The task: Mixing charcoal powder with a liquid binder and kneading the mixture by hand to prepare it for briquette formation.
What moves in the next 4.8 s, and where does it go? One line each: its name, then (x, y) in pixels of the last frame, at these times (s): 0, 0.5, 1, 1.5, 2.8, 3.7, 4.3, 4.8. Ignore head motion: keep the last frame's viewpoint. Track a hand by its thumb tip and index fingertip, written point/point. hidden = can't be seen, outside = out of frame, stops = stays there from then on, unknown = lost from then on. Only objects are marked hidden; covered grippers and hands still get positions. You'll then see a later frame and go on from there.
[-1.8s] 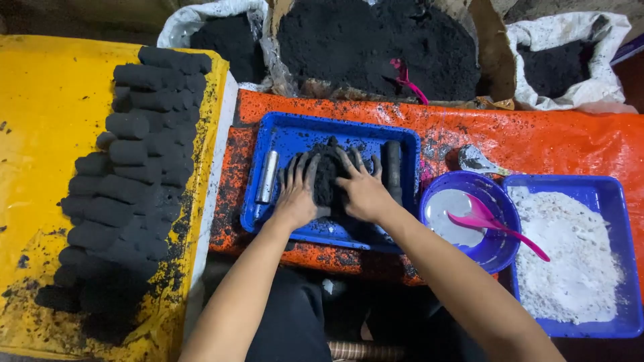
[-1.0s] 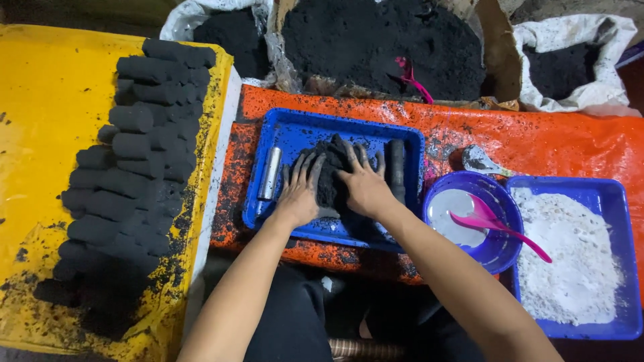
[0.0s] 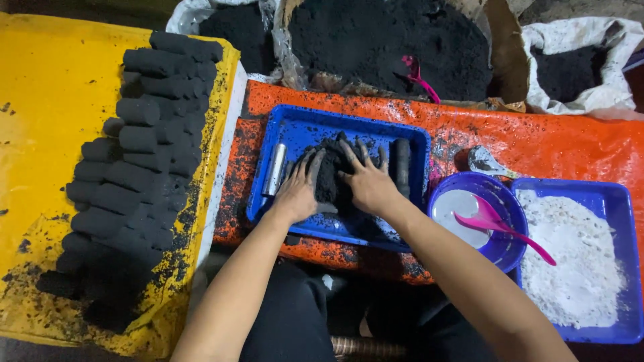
silver metal tube: (275, 169) (275, 169) (275, 169) (275, 169) (246, 165) (238, 189) (234, 199) (234, 199)
dark cylindrical rod: (402, 168) (402, 168) (402, 168) (402, 168) (322, 163) (234, 151) stops
left hand: (323, 205)/(320, 158) (326, 204)/(322, 153) (324, 159)/(318, 131) (332, 135)/(341, 133) (238, 180)/(235, 166) (237, 210)/(236, 195) (325, 221)/(305, 170) (326, 225)/(302, 170)
right hand: (357, 194)/(335, 177) (364, 198)/(336, 173) (370, 168)/(380, 152) (365, 155)/(362, 148) (320, 192)/(329, 177) (298, 168)/(291, 163) (334, 200)/(330, 183) (335, 195)/(331, 182)

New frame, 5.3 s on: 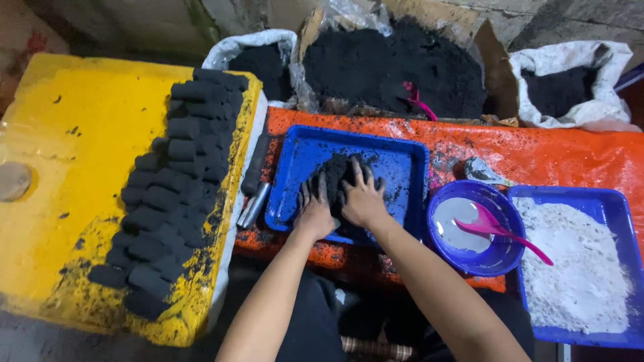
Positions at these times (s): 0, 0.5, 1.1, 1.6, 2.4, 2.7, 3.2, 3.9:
purple bowl: (476, 227) (476, 227) (476, 227) (479, 231) (381, 176) (359, 157) (350, 144) (354, 149)
pink plastic ladle: (496, 229) (496, 229) (495, 229) (494, 227) (409, 169) (374, 132) (338, 168) (351, 138)
small mound of charcoal mixture: (337, 179) (346, 208) stops
left hand: (336, 221)/(319, 175) (334, 192)/(309, 174) (449, 245)/(431, 242) (450, 234)/(440, 229) (334, 190)/(333, 188) (316, 171)/(317, 170) (308, 163)/(311, 165) (310, 157)/(312, 160)
right hand: (338, 195)/(341, 185) (416, 202)/(411, 189) (514, 245)/(509, 233) (524, 251)/(521, 239) (441, 206)/(437, 185) (403, 165)/(395, 135) (368, 199)/(361, 184) (372, 175)/(368, 145)

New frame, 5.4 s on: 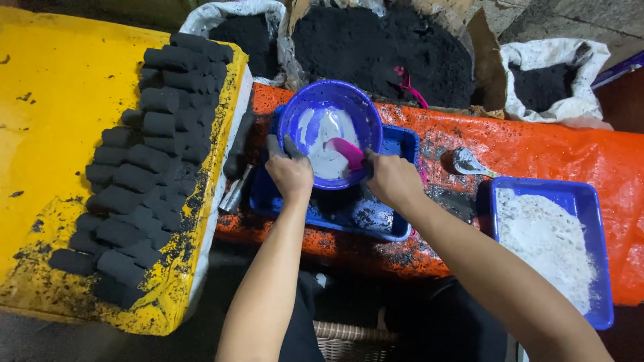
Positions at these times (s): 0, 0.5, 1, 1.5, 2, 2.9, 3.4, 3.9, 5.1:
purple bowl: (330, 135) (335, 136) (327, 131) (331, 135) (322, 134) (325, 117) (329, 117) (322, 116) (324, 114)
pink plastic ladle: (351, 154) (340, 149) (360, 106) (351, 106) (340, 148) (366, 118) (366, 114) (362, 115) (363, 121)
left hand: (285, 136)/(290, 137) (291, 142)/(293, 141) (285, 143)/(281, 139) (286, 136)/(287, 140) (278, 136)/(280, 139) (282, 120)/(284, 124) (288, 118)/(289, 125) (275, 117)/(275, 119) (278, 118)/(277, 116)
right hand: (374, 180)/(365, 161) (350, 166)/(348, 164) (403, 129)/(386, 111) (383, 117)/(375, 112) (370, 180)/(355, 149) (393, 144)/(380, 117) (394, 138)/(383, 117) (392, 140)/(381, 122) (389, 142)/(376, 123)

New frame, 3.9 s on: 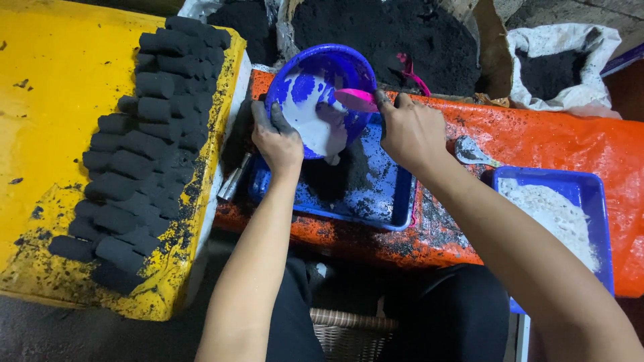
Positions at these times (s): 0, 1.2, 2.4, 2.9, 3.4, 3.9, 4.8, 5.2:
purple bowl: (321, 102) (323, 100) (327, 103) (321, 106) (325, 109) (360, 114) (483, 195) (462, 200)
pink plastic ladle: (362, 101) (362, 106) (370, 113) (370, 118) (372, 115) (383, 133) (477, 220) (477, 220)
left hand: (273, 103)/(273, 105) (276, 103)/(276, 102) (282, 107)/(275, 97) (277, 111)/(276, 117) (290, 124)/(288, 132) (314, 124)/(309, 123) (449, 179)/(438, 176) (422, 205)/(419, 199)
right hand: (392, 126)/(382, 107) (390, 129)/(377, 109) (404, 134)/(397, 126) (412, 145)/(398, 123) (414, 145)/(406, 123) (421, 134)/(423, 120) (525, 204)/(519, 203) (514, 210)/(513, 204)

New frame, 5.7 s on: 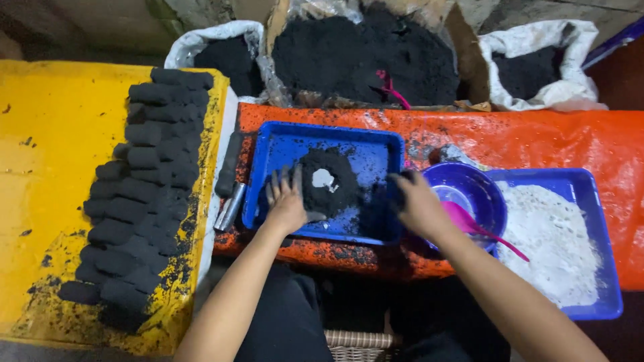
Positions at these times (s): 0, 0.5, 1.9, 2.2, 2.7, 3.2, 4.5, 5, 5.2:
left hand: (311, 216)/(299, 171) (305, 193)/(307, 165) (307, 199)/(311, 179) (304, 189)/(310, 180) (302, 190)/(305, 176) (301, 204)/(299, 171) (308, 194)/(309, 173) (308, 171)/(310, 171) (310, 179)/(309, 175)
right hand: (393, 207)/(391, 176) (328, 190)/(325, 164) (338, 203)/(320, 172) (334, 195)/(319, 171) (338, 189)/(319, 162) (331, 191)/(319, 169) (335, 201)/(319, 174) (340, 181)/(328, 161) (337, 184)/(334, 169)

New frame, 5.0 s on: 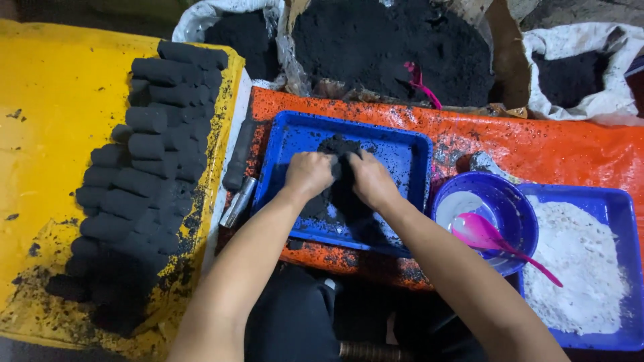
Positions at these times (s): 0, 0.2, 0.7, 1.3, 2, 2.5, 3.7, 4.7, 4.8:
left hand: (326, 169)/(328, 169) (329, 178)/(327, 173) (320, 172)/(321, 170) (327, 199)/(319, 163) (319, 186)/(324, 176) (313, 196)/(320, 181) (332, 196)/(329, 165) (329, 177)/(332, 159) (328, 168)/(331, 154)
right hand: (359, 182)/(348, 159) (355, 185)/(353, 167) (354, 192)/(348, 170) (343, 181)/(343, 154) (343, 195)/(330, 157) (341, 195)/(331, 164) (331, 182)/(338, 157) (349, 194)/(343, 160) (351, 192)/(348, 154)

